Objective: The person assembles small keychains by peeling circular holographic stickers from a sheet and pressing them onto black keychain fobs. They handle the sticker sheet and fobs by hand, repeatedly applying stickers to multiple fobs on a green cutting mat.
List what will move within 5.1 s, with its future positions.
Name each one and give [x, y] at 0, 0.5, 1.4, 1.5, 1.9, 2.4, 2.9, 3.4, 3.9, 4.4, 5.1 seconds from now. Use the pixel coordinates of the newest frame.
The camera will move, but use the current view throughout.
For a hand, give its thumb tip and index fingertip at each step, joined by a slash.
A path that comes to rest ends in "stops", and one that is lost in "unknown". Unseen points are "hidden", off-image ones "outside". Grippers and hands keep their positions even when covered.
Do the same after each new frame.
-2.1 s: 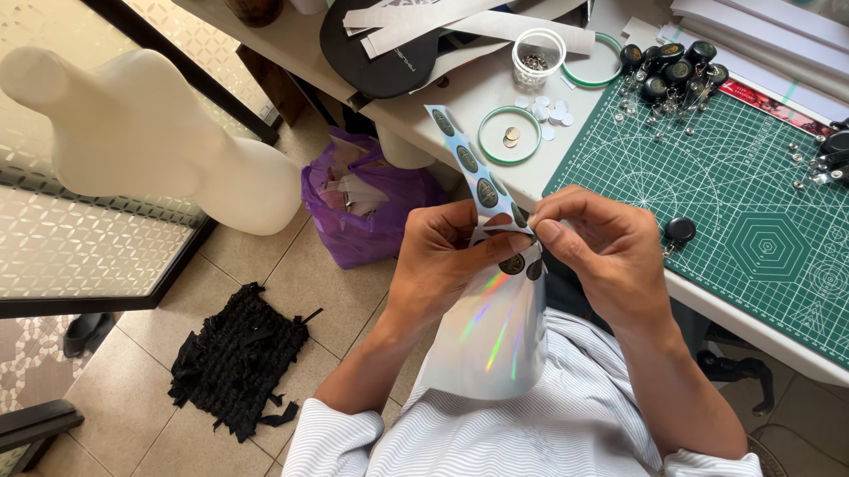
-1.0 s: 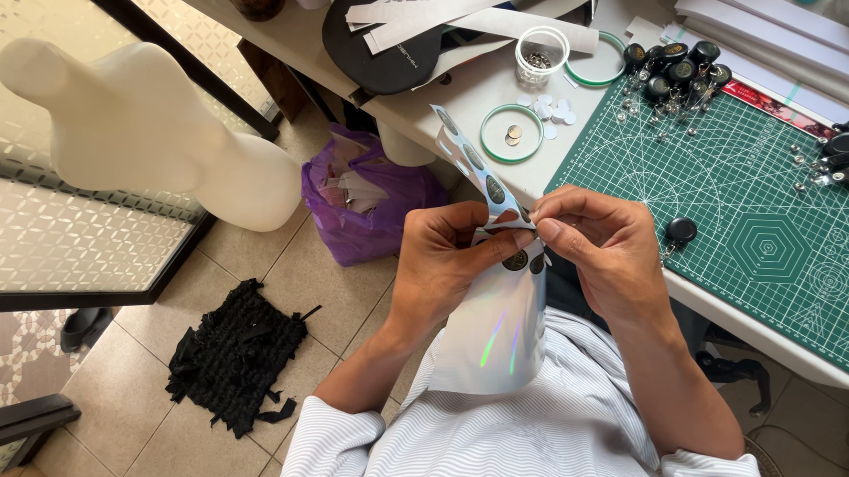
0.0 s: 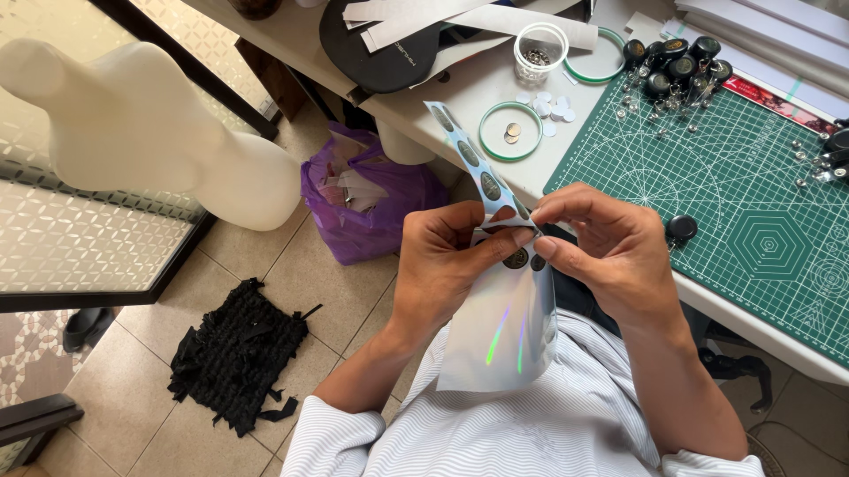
holographic sticker sheet: [501, 268] [510, 232] [509, 225] [510, 223] [512, 221] [514, 222] [518, 219] [525, 211] stops
left hand: [519, 238]/[521, 216] [518, 237]/[519, 216] [525, 244]/[522, 224] [525, 246]/[523, 226] [526, 250]/[526, 226] [529, 253]/[527, 228] [525, 260]/[533, 233] [523, 266]/[533, 238] [533, 264]/[535, 240] [529, 261]/[533, 239] [523, 251]/[523, 232]
right hand: [539, 247]/[535, 218] [532, 233]/[546, 216] [533, 231]/[544, 218] [532, 234]/[543, 221] [539, 237]/[549, 226] [543, 240]/[549, 230] [540, 242]/[552, 228] [536, 242]/[550, 230] [538, 242]/[554, 232] stops

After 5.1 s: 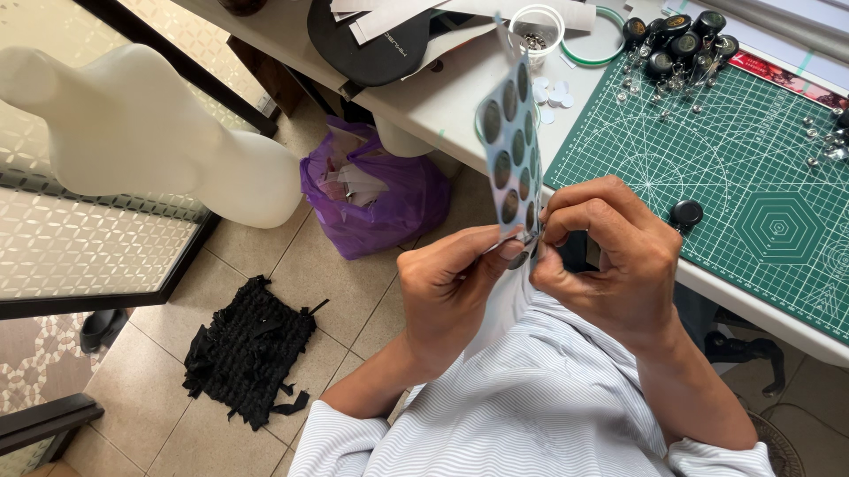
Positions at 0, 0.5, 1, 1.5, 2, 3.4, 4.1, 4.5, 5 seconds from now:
holographic sticker sheet: [517, 209] [510, 212] [508, 213] [509, 217] [510, 224] [512, 228] [402, 203] [427, 201] [502, 172]
round black and gold sticker: hidden hidden hidden hidden hidden [521, 188] [386, 157] [401, 158] [459, 125]
left hand: [517, 247]/[517, 228] [504, 240]/[504, 224] [507, 242]/[508, 229] [509, 243]/[511, 228] [502, 236]/[510, 234] [474, 213]/[493, 222] [351, 192]/[371, 191] [355, 194]/[379, 204] [434, 214]/[441, 207]
right hand: [535, 240]/[550, 230] [517, 240]/[533, 219] [518, 233]/[532, 225] [524, 239]/[536, 228] [516, 242]/[536, 231] [590, 214]/[577, 210] [529, 233]/[538, 217] [530, 183]/[538, 134] [582, 184]/[583, 150]

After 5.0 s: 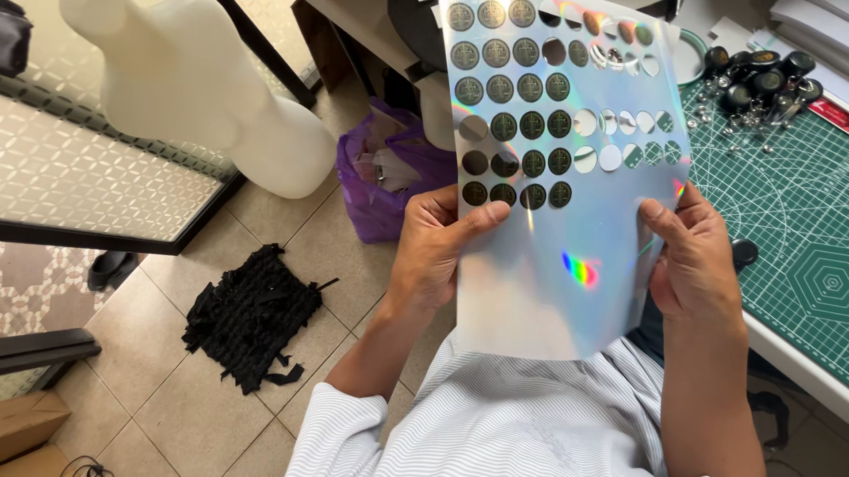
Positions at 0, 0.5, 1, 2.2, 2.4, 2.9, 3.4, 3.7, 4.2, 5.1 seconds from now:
holographic sticker sheet: [568, 179] [558, 186] [571, 185] [587, 187] [582, 192] [590, 198] [575, 219] [573, 214] [556, 229] [554, 221]
round black and gold sticker: [532, 125] [533, 130] [519, 164] [531, 187] [537, 192] [569, 215] [573, 219] [575, 217] [565, 238] [571, 239]
left hand: [497, 210]/[503, 204] [504, 208]/[512, 199] [499, 216]/[511, 210] [509, 196]/[512, 190] [514, 204]/[517, 196] [539, 231]/[546, 213] [540, 234]/[550, 223] [546, 238]/[556, 221] [528, 237]/[539, 238] [519, 231]/[533, 254]
right hand: [645, 205]/[649, 171] [633, 209]/[633, 177] [659, 231]/[670, 196] [655, 240]/[663, 204] [648, 234]/[669, 186] [587, 256]/[609, 218] [559, 249]/[589, 204] [567, 235]/[587, 208] [560, 246]/[574, 236] [571, 247]/[591, 244]

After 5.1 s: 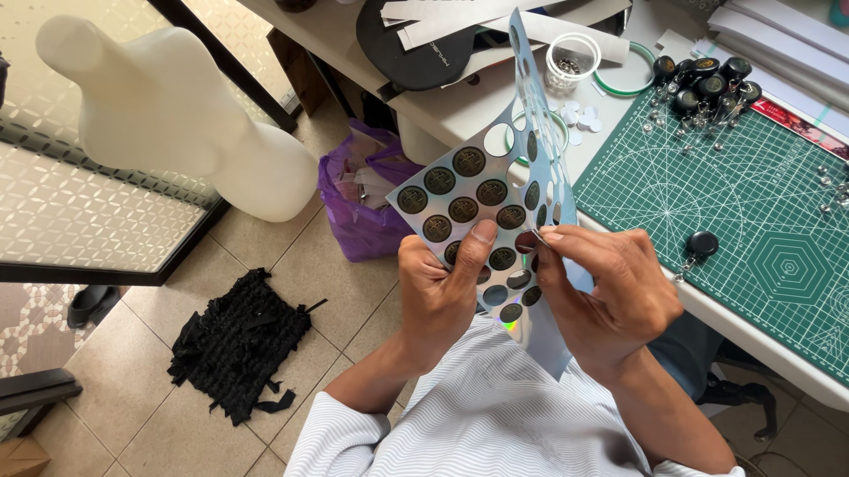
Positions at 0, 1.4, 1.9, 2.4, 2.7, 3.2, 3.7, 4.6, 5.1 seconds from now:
holographic sticker sheet: [520, 219] [519, 211] [521, 212] [519, 210] [516, 197] [526, 186] [512, 178] [442, 218] [493, 215]
round black and gold sticker: [537, 235] [545, 227] [546, 226] [544, 224] [537, 227] [520, 236] [501, 245] [543, 247] [535, 238]
left hand: [488, 230]/[504, 252] [488, 222]/[502, 248] [487, 221]/[503, 249] [485, 218]/[502, 244] [480, 217]/[502, 237] [462, 221]/[483, 232] [443, 238]/[456, 261] [441, 378]/[496, 240] [387, 336]/[435, 243]
right hand: [538, 243]/[554, 238] [544, 234]/[563, 236] [550, 234]/[565, 234] [543, 234]/[561, 232] [533, 238]/[546, 230] [522, 256]/[559, 219] [558, 281]/[565, 256] [547, 259]/[538, 250] [534, 246]/[536, 234]

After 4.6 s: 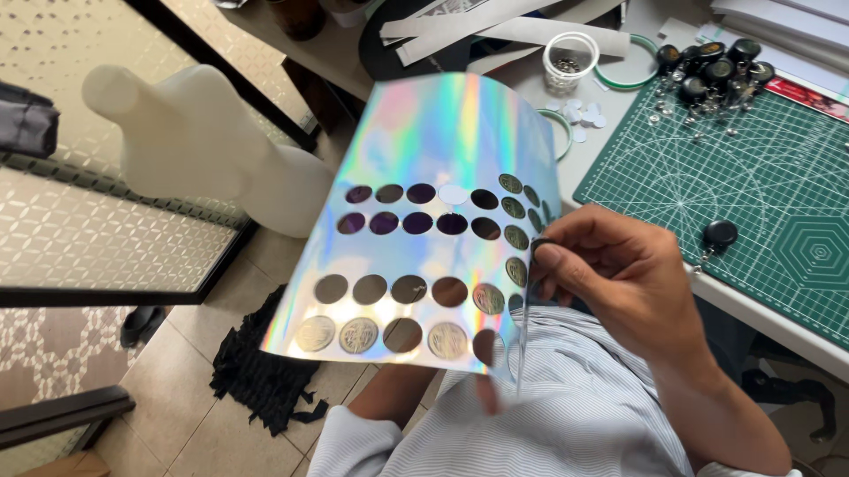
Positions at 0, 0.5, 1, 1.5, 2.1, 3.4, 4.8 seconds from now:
holographic sticker sheet: [438, 225] [490, 218] [488, 184] [505, 174] [528, 164] [533, 163] [544, 161]
left hand: [438, 377]/[489, 243] [392, 341]/[440, 249] [476, 293]/[496, 276] [454, 282]/[485, 298] [439, 274]/[466, 290] [439, 265]/[461, 282] [455, 252]/[485, 242]
right hand: [545, 258]/[537, 250] [532, 246]/[534, 234] [541, 243]/[539, 229] [546, 252]/[542, 237] [547, 254]/[538, 239] [544, 257]/[537, 242] [548, 260]/[554, 245]

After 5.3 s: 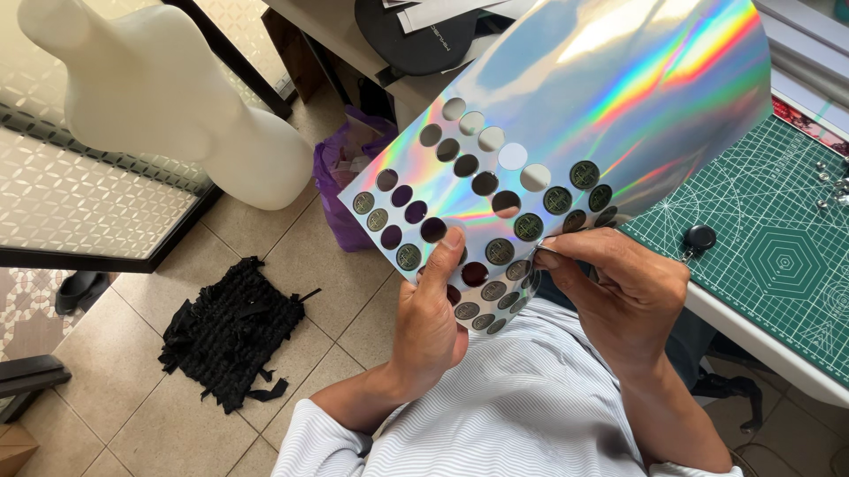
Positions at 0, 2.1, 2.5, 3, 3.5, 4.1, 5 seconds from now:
holographic sticker sheet: [550, 148] [500, 13] stops
round black and gold sticker: [545, 249] [695, 282] [735, 300] [729, 304] [733, 316] [732, 311] [717, 310]
left hand: [448, 232]/[479, 221] outside [722, 300]/[731, 292] [722, 295]/[720, 293] [732, 304]/[730, 306] [737, 313]/[734, 303] [730, 299]/[741, 294]
right hand: [545, 253]/[555, 242] [697, 288]/[698, 273] [735, 305]/[766, 289] [801, 327]/[765, 331] [756, 324]/[762, 310] [729, 322]/[756, 307] [718, 321]/[710, 314]

